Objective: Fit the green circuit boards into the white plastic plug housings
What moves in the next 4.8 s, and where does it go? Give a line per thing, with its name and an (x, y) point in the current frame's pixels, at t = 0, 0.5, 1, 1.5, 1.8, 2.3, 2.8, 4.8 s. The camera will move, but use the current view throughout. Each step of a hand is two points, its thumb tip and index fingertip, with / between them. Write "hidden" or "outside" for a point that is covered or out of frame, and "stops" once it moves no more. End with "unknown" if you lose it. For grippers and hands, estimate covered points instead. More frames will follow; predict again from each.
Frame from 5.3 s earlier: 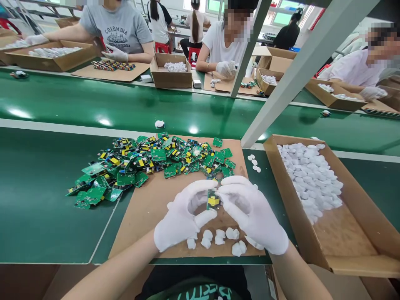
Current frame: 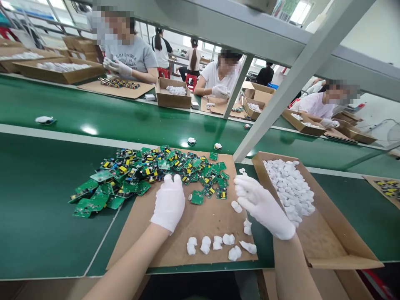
green circuit board: hidden (192, 182) (208, 195) (210, 202) (212, 205) (214, 207) (208, 204) (209, 209)
small white piece: hidden hidden (227, 204) (221, 206) (218, 199) (219, 209) (222, 210) (213, 214)
left hand: (179, 187)/(177, 180) (197, 181)/(192, 174) (214, 204)/(212, 189) (214, 210)/(213, 190) (212, 207)/(219, 197) (219, 204)/(220, 209) (220, 208)/(221, 208) (217, 217)/(221, 230)
right hand: (240, 196)/(233, 183) (226, 199)/(225, 201) (221, 200)/(215, 193) (218, 199)/(212, 196) (211, 202)/(212, 200) (211, 216)/(207, 201) (207, 222)/(206, 215) unknown

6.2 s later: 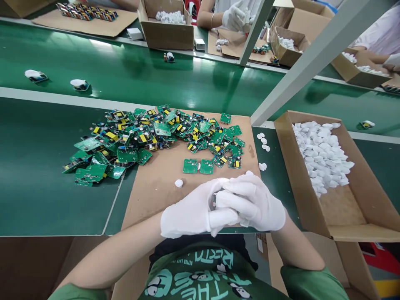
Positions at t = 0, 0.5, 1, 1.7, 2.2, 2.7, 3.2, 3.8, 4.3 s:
green circuit board: (214, 201) (221, 146) (226, 109) stops
green circuit board: (191, 167) (194, 166) (196, 166) (219, 161) (223, 162) (223, 175) (224, 175) (224, 170) (228, 190)
small white piece: (224, 200) (226, 143) (227, 105) stops
small white piece: hidden (251, 176) (251, 176) (246, 166) (245, 177) (248, 176) (232, 177) (228, 181) (238, 189)
left hand: (234, 221)/(230, 211) (210, 170)/(207, 153) (191, 168)/(192, 159) (223, 164)/(215, 156) (226, 165)/(220, 161) (220, 163)/(227, 156) (225, 165)/(229, 161) (232, 171)/(226, 166) (233, 179)/(234, 180)
right hand: (227, 212)/(218, 198) (237, 122)/(227, 117) (246, 155)/(245, 146) (245, 156)/(236, 145) (245, 175)/(239, 164) (245, 166)/(243, 172) (234, 179)/(228, 170) (235, 179)/(226, 177) (223, 196)/(223, 177)

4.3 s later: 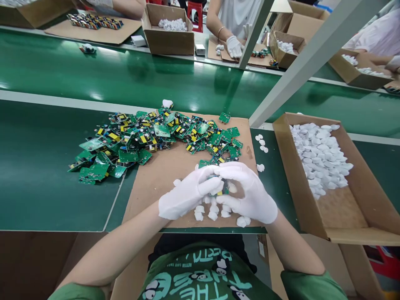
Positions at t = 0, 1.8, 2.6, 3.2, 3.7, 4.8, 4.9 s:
green circuit board: (221, 188) (222, 201) (205, 195) (214, 198) (205, 196) (209, 115) (210, 110)
small white piece: (231, 187) (222, 209) (214, 197) (212, 196) (213, 196) (210, 112) (210, 106)
left hand: (227, 178)/(229, 179) (233, 194)/(234, 208) (230, 221)/(225, 214) (226, 188)/(227, 214) (230, 215)/(229, 217) (207, 174)/(212, 160) (207, 174)/(210, 162)
right hand: (217, 195)/(217, 176) (220, 215)/(219, 190) (219, 210)/(218, 190) (224, 212)/(221, 192) (218, 211)/(216, 189) unknown

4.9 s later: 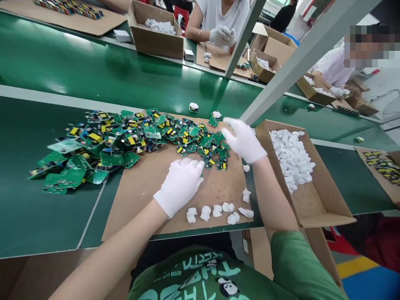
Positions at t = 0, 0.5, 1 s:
small white piece: (246, 195) (248, 189) (231, 177)
left hand: (199, 176)/(201, 164) (208, 169)/(205, 159) (209, 162)/(207, 163)
right hand: (223, 132)/(223, 126) (246, 194)/(241, 184) (225, 168)/(218, 156)

